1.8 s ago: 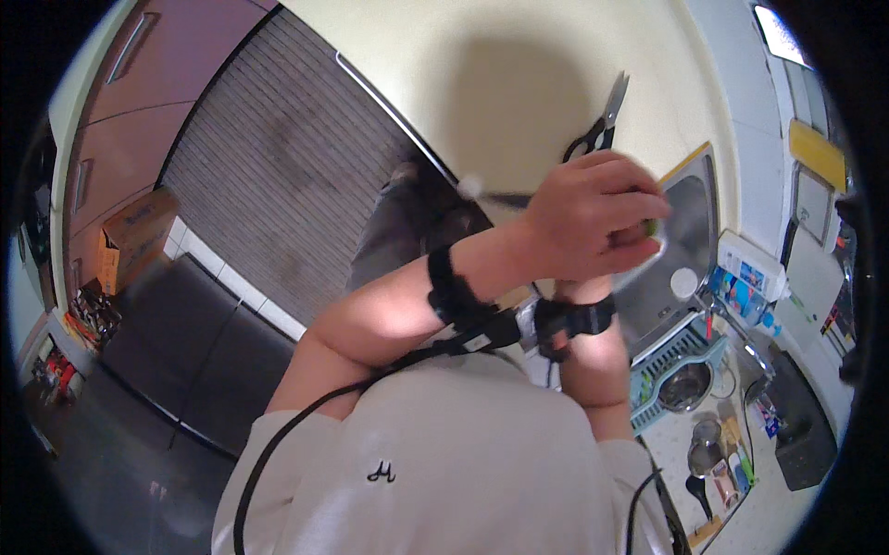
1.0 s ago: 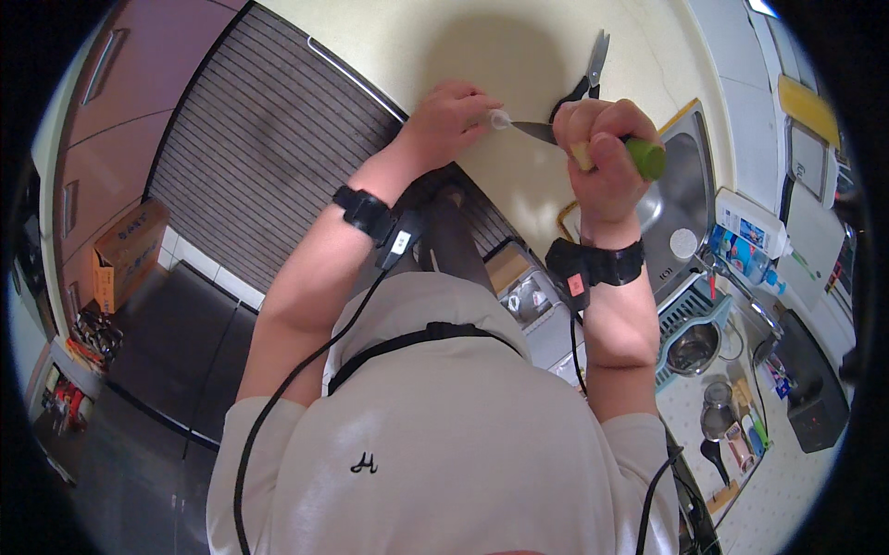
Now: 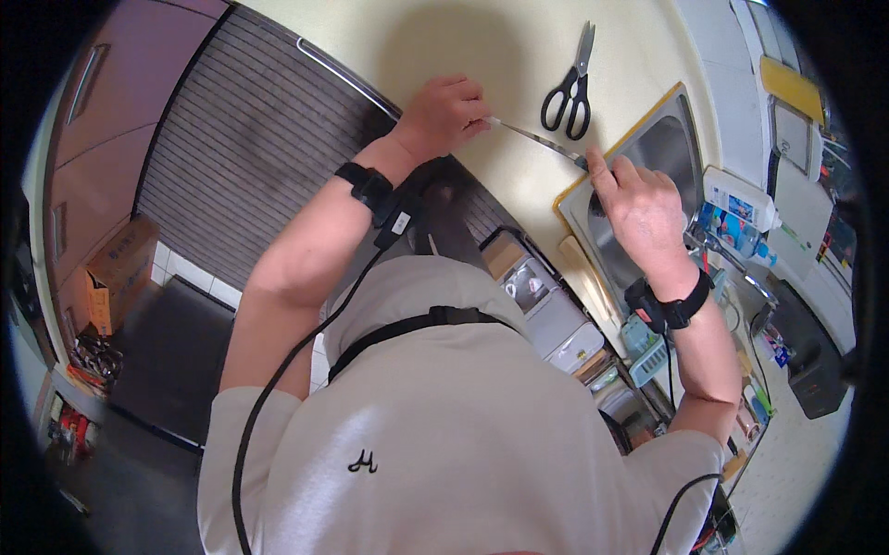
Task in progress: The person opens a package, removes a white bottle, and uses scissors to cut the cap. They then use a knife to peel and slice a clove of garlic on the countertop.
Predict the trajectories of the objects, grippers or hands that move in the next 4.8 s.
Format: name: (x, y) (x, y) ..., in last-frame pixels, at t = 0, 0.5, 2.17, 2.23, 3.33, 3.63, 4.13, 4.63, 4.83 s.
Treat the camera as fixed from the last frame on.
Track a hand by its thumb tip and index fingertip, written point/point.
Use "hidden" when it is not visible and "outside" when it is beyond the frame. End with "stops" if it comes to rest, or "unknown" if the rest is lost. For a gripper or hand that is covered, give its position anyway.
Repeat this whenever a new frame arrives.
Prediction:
knife with grey and green handle: (572, 157) (580, 171) (550, 167) (549, 166) (553, 157) (582, 178) stops
small white nozzle cap: (492, 121) (499, 129) (510, 147) stops
left hand: (485, 126)/(482, 120) (494, 132)/(495, 121) (506, 154)/(503, 147) stops
right hand: (614, 189)/(600, 158) (606, 198)/(600, 167) (592, 196)/(584, 184) (598, 197)/(594, 193) (600, 182)/(579, 156) (601, 193)/(605, 187) (612, 203)/(596, 180) (591, 195)/(587, 196) (606, 189)/(596, 168)

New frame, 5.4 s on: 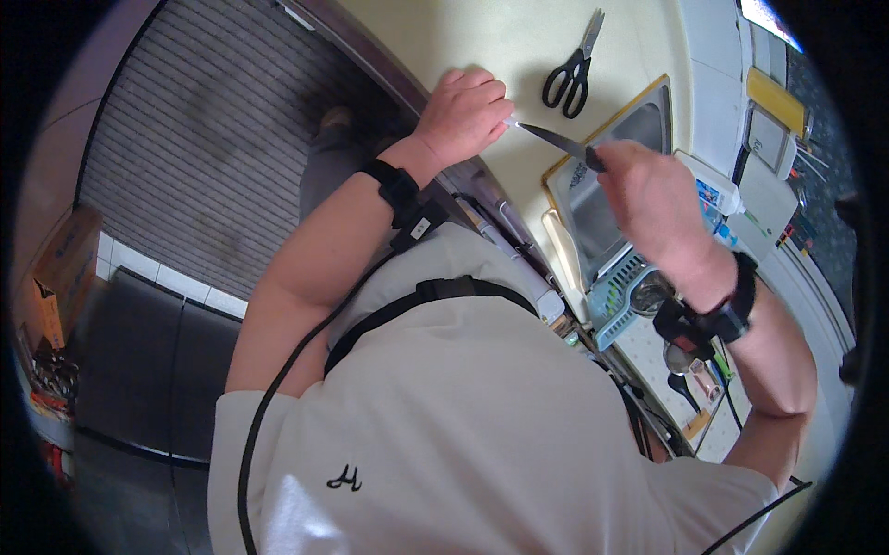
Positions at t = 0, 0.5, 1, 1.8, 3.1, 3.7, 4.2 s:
right hand: (610, 180)/(607, 159) (628, 177)/(623, 166) (598, 175)/(605, 184) (603, 169)/(598, 156) (598, 168)/(607, 166) (617, 168)/(618, 164) (620, 171)/(614, 148)

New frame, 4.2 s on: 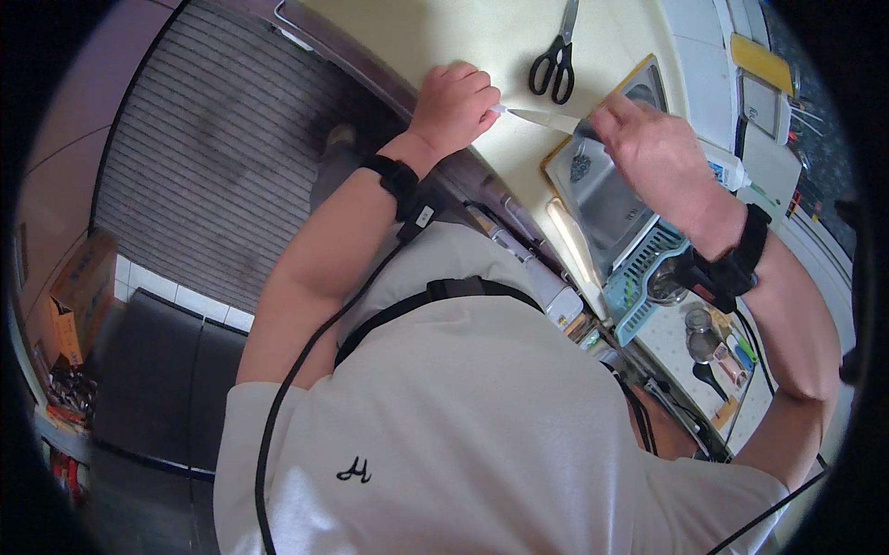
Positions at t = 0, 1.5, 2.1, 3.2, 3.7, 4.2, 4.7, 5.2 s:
knife with grey and green handle: (574, 126) (568, 113) (610, 146) (701, 236) (639, 184) (648, 165) (578, 133) (579, 124)
small white nozzle cap: (497, 108) (496, 108) (497, 107) (667, 206) (660, 135) (539, 75) (474, 84) (491, 87)
left hand: (492, 111)/(488, 106) (491, 111)/(487, 105) (492, 109)/(489, 103) (660, 212)/(667, 202) (651, 143)/(668, 137) (539, 84)/(545, 71) (472, 92)/(474, 82) (486, 93)/(487, 87)
right hand: (610, 143)/(600, 122) (612, 130)/(601, 118) (630, 145)/(627, 162) (679, 221)/(672, 225) (631, 195)/(635, 197) (642, 181)/(652, 166) (612, 156)/(600, 131) (617, 151)/(599, 118)

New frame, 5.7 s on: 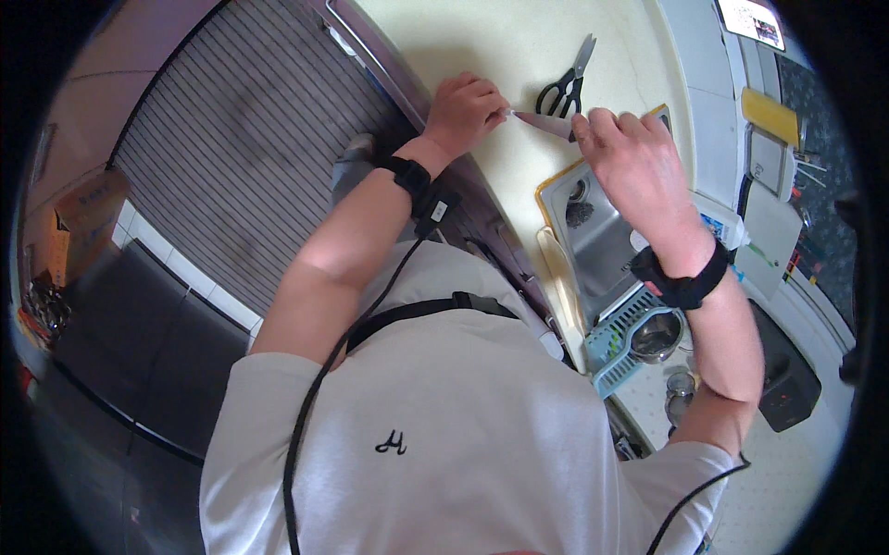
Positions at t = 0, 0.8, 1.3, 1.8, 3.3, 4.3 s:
knife with grey and green handle: (567, 129) (580, 141) (571, 125) (575, 136) (570, 132) (569, 128)
right hand: (606, 147)/(584, 119) (595, 156)/(594, 153) (621, 151)/(597, 128) (601, 158)/(595, 136) (598, 157)/(597, 129) (602, 148)/(607, 145)

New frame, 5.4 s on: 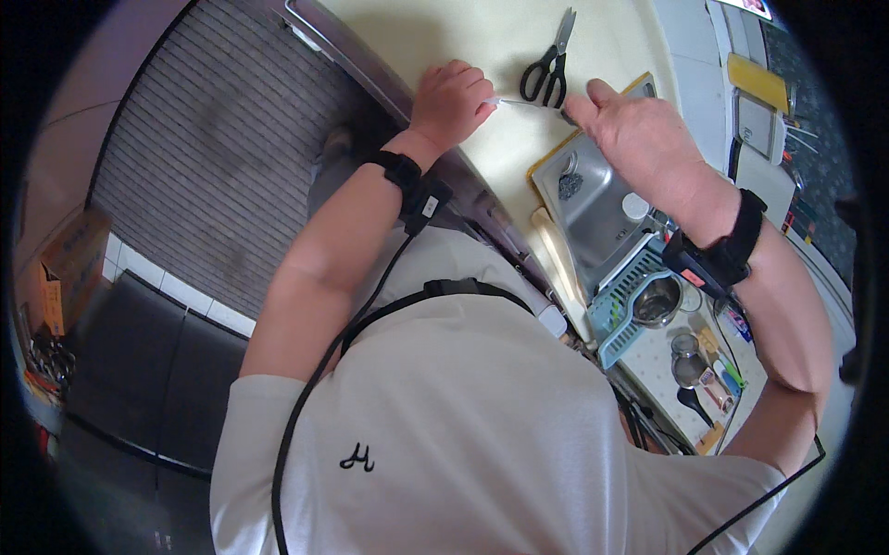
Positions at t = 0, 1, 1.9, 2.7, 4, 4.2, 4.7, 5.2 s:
knife with grey and green handle: (560, 112) (598, 170) (628, 268) (622, 276) (623, 125) (612, 130) (667, 202) (682, 229)
small white nozzle cap: (493, 101) (502, 94) (673, 226) (601, 167) (636, 172) (657, 176) (508, 98) (518, 139)
left hand: (490, 105)/(486, 99) (501, 99)/(502, 92) (671, 243)/(668, 243) (600, 178)/(594, 166) (665, 343)/(701, 337) (672, 183)/(684, 168) (519, 112)/(503, 96) (534, 155)/(507, 138)
right hand: (600, 132)/(592, 113) (627, 202)/(608, 201) (618, 292)/(613, 277) (615, 297)/(606, 284) (608, 171)/(609, 153) (603, 176)/(605, 153) (691, 235)/(708, 211) (705, 249)/(718, 245)

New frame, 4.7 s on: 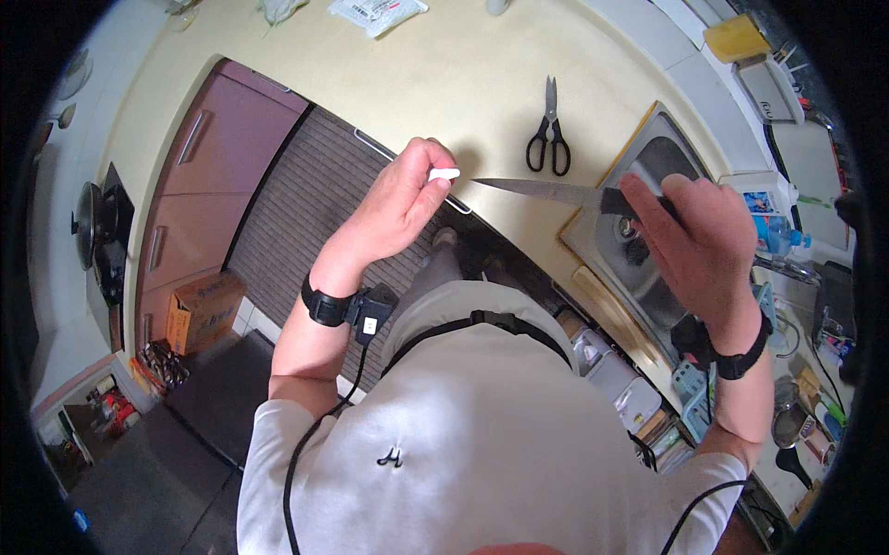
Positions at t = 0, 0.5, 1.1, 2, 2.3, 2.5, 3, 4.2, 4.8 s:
knife with grey and green handle: (590, 198) (585, 211) (573, 242) (576, 237) (580, 233) (579, 237) (555, 242) (672, 353) (712, 321)
small white nozzle cap: (443, 173) (450, 197) (466, 224) (460, 212) (469, 223) (466, 229) (440, 200) (683, 323) (694, 235)
left hand: (449, 180)/(444, 173) (456, 203)/(451, 199) (465, 213)/(458, 224) (460, 198)/(459, 214) (467, 204)/(463, 219) (463, 210)/(459, 219) (435, 186)/(434, 189) (681, 334)/(694, 318) (705, 267)/(698, 244)
right hand: (647, 223)/(634, 187) (642, 224)/(634, 208) (623, 250)/(613, 236) (624, 255)/(609, 230) (624, 255)/(612, 219) (624, 253)/(604, 223) (594, 257)/(568, 258) (665, 382)/(668, 365) (715, 349)/(737, 330)

